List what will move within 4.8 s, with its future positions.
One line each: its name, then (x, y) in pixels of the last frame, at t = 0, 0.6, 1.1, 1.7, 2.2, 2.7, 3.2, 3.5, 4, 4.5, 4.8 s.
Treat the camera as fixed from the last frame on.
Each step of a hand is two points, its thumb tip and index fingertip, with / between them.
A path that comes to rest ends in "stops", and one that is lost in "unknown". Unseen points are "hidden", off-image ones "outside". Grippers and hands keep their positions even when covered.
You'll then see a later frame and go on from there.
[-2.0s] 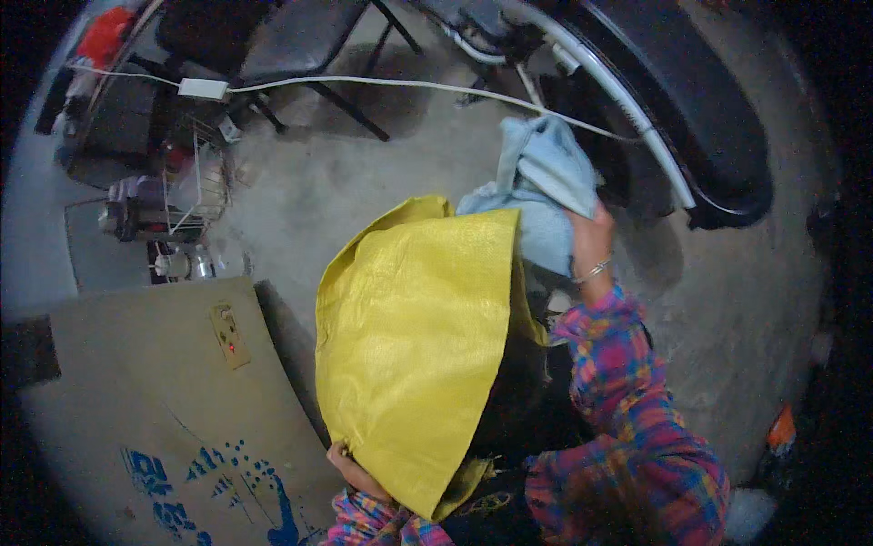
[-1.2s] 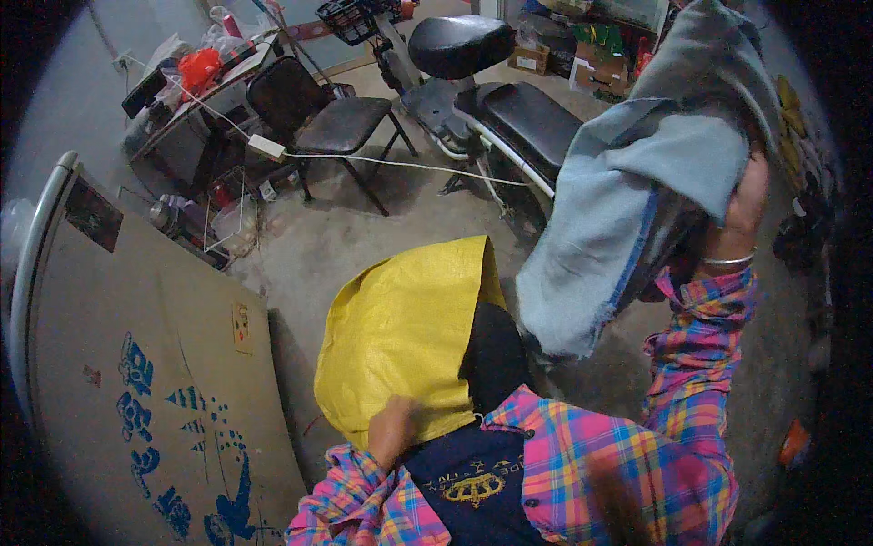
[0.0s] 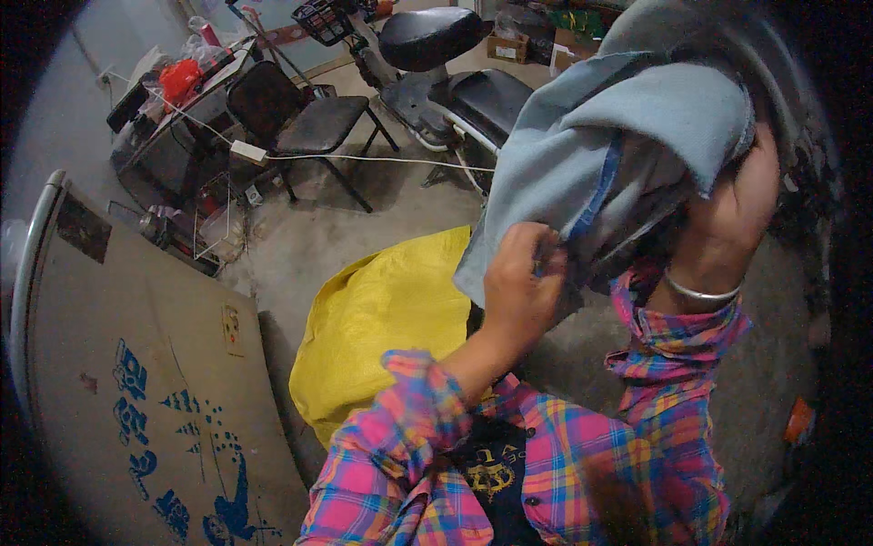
light blue denim fabric: (621, 157) (566, 177) (491, 183) (380, 334) (363, 354) (365, 344) (362, 331) (375, 321) (393, 314) (411, 296) (421, 305)
dark metal scissors: (542, 254) (296, 145) (164, 203) (209, 359) (206, 394) (185, 375) (169, 337) (175, 336) (155, 341) (149, 334) (218, 320)
left hand: (556, 253)/(545, 235) (333, 135)/(321, 144) (193, 204)/(194, 196) (211, 360)/(214, 350) (218, 383)/(220, 381) (195, 360)/(191, 356) (180, 321)/(177, 313) (182, 323)/(182, 314) (162, 327)/(162, 320) (159, 322)/(158, 316) (234, 326)/(238, 306)
right hand: (747, 95)/(726, 62) (761, 134)/(741, 115) (667, 158)/(655, 159) (576, 286)/(572, 286) (506, 392)/(491, 359) (511, 362)/(510, 356) (513, 365)/(503, 350) (564, 303)/(555, 290) (561, 245)/(551, 250) (656, 193)/(628, 192) (557, 276)/(551, 285)

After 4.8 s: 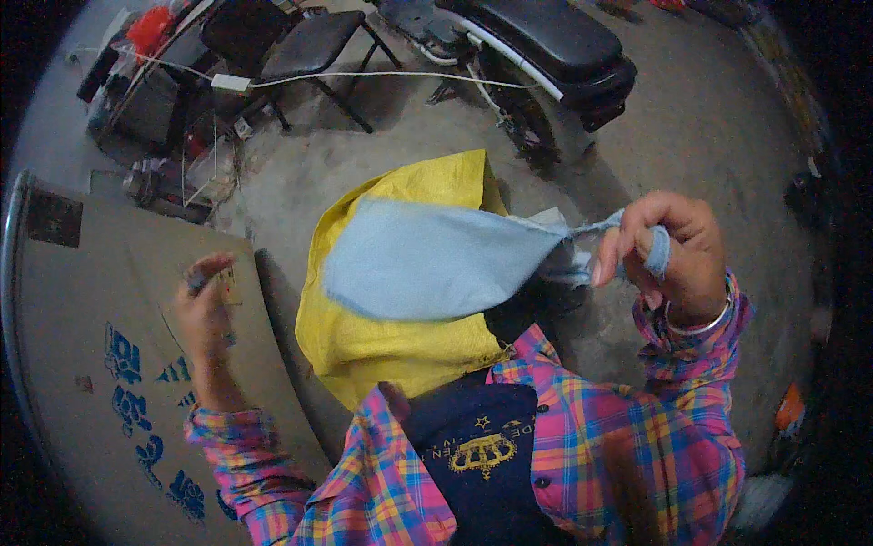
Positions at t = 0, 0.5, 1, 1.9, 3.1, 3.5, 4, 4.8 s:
light blue denim fabric: (450, 257) (478, 223) (501, 222) (503, 229) outside (386, 105) (390, 81) (474, 262)
dark metal scissors: (199, 283) (547, 252) (514, 247) (484, 250) hidden hidden (216, 111) (369, 333)
left hand: (218, 285)/(221, 260) (564, 259)/(566, 248) (541, 263)/(533, 266) (507, 267)/(495, 256) unknown
right hand: (638, 234)/(625, 242) (684, 265)/(665, 269) (627, 250)/(607, 227) (569, 246)/(566, 247) unknown

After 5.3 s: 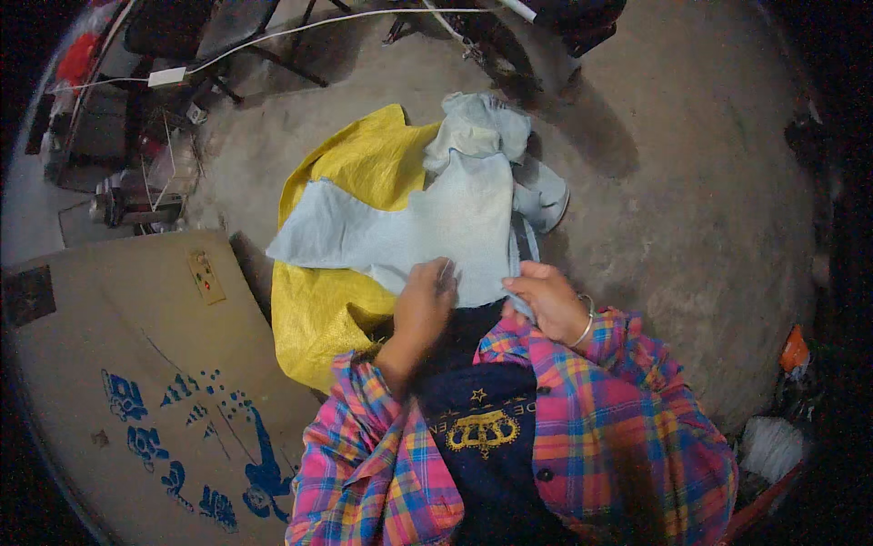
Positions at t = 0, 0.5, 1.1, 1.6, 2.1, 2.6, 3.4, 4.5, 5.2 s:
light blue denim fabric: (457, 225) (467, 225) (460, 229) (465, 232) (466, 231) (467, 232) (466, 230) (479, 216) (435, 243)
dark metal scissors: (445, 277) (454, 289) (479, 311) (500, 330) (512, 311) (514, 313) (519, 308) hidden (310, 338)
left hand: (450, 285)/(446, 266) (454, 294)/(451, 281) (439, 327)/(429, 307) (504, 342)/(502, 328) (515, 326)/(514, 316) (521, 326)/(524, 319) (523, 323)/(520, 321) (436, 252)/(433, 260) (322, 331)/(320, 333)
right hand: (507, 280)/(511, 282) (538, 267)/(544, 270) (519, 288)/(518, 288) (534, 285)/(530, 286) (536, 293)/(528, 289) (534, 296)/(524, 297) (533, 300)/(524, 298) (549, 259)/(542, 251) (470, 274)/(471, 279)

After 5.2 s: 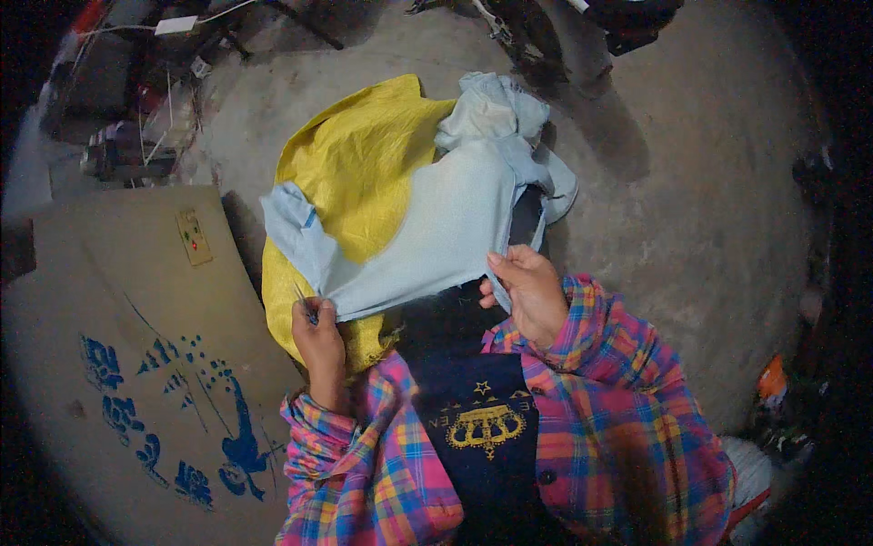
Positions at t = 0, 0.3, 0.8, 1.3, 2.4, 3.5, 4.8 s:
light blue denim fabric: (457, 218) (461, 217) (471, 212) (472, 207) (477, 209) (481, 208) (484, 205)
dark metal scissors: (307, 308) (371, 304) (499, 293) (506, 288) (517, 292) stops
left hand: (321, 301)/(319, 303) (347, 308)/(346, 301) (494, 314)/(500, 311) (510, 304)/(512, 297) (519, 307)/(526, 296) (522, 310)/(521, 304) (519, 315)/(515, 308)
right hand: (493, 255)/(492, 260) (509, 255)/(507, 256) (524, 265)/(527, 263) (528, 263)/(528, 262) (535, 267)/(531, 269) (539, 268)/(536, 268) (542, 267)/(542, 268)

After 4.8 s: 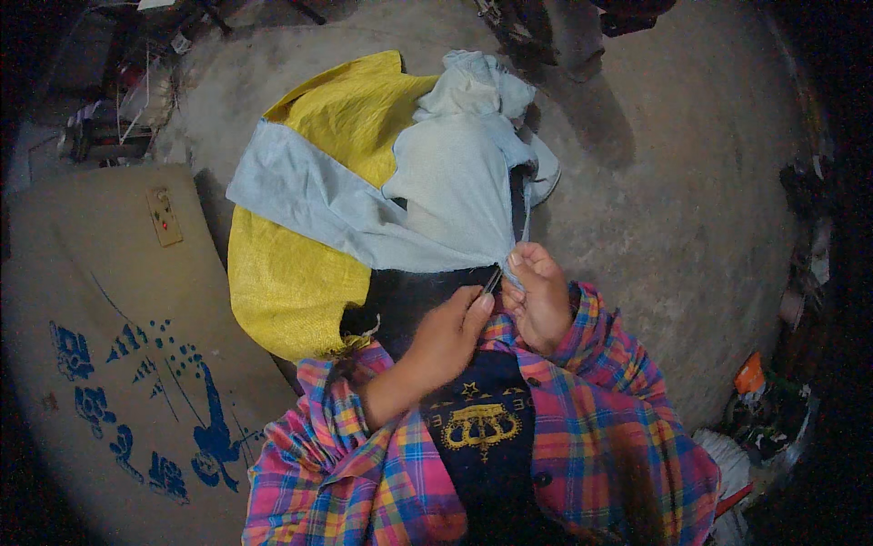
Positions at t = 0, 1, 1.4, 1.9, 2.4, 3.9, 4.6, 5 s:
left hand: (487, 304)/(483, 295) (490, 288)/(491, 299) stops

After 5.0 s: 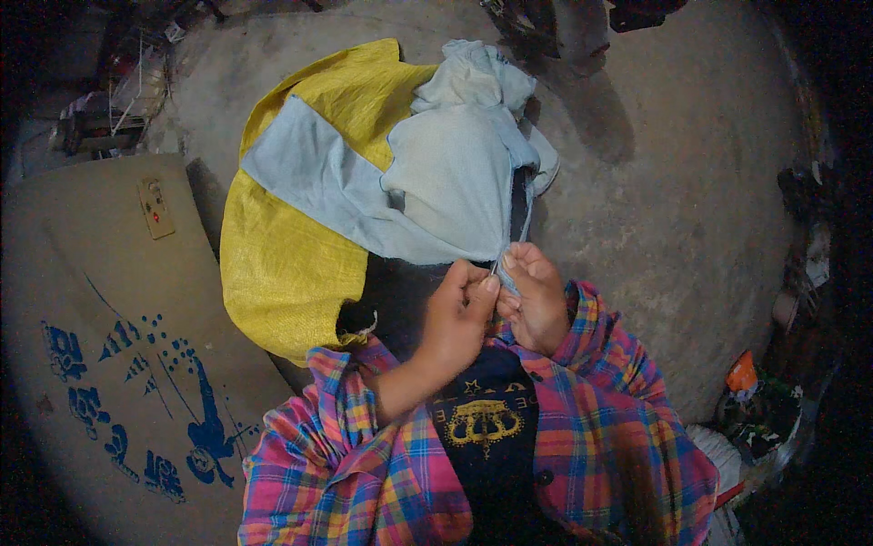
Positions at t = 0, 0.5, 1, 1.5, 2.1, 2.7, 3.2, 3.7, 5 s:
dark metal scissors: (494, 268) (469, 269) (416, 203) (402, 231) (478, 271) (498, 269) stops
left hand: (494, 281)/(492, 286) (473, 280)/(461, 277) (427, 218)/(412, 199) (412, 229)/(407, 218) (490, 288)/(492, 271) (500, 280)/(492, 283) (505, 278)/(499, 277) (502, 278)/(503, 286) (498, 282)/(494, 286)
right hand: (510, 253)/(504, 253) (503, 228)/(500, 232) (511, 214)/(504, 203) (514, 223)/(516, 224) (518, 235)/(515, 233) (522, 240)/(521, 238) (520, 244)/(516, 244) stops

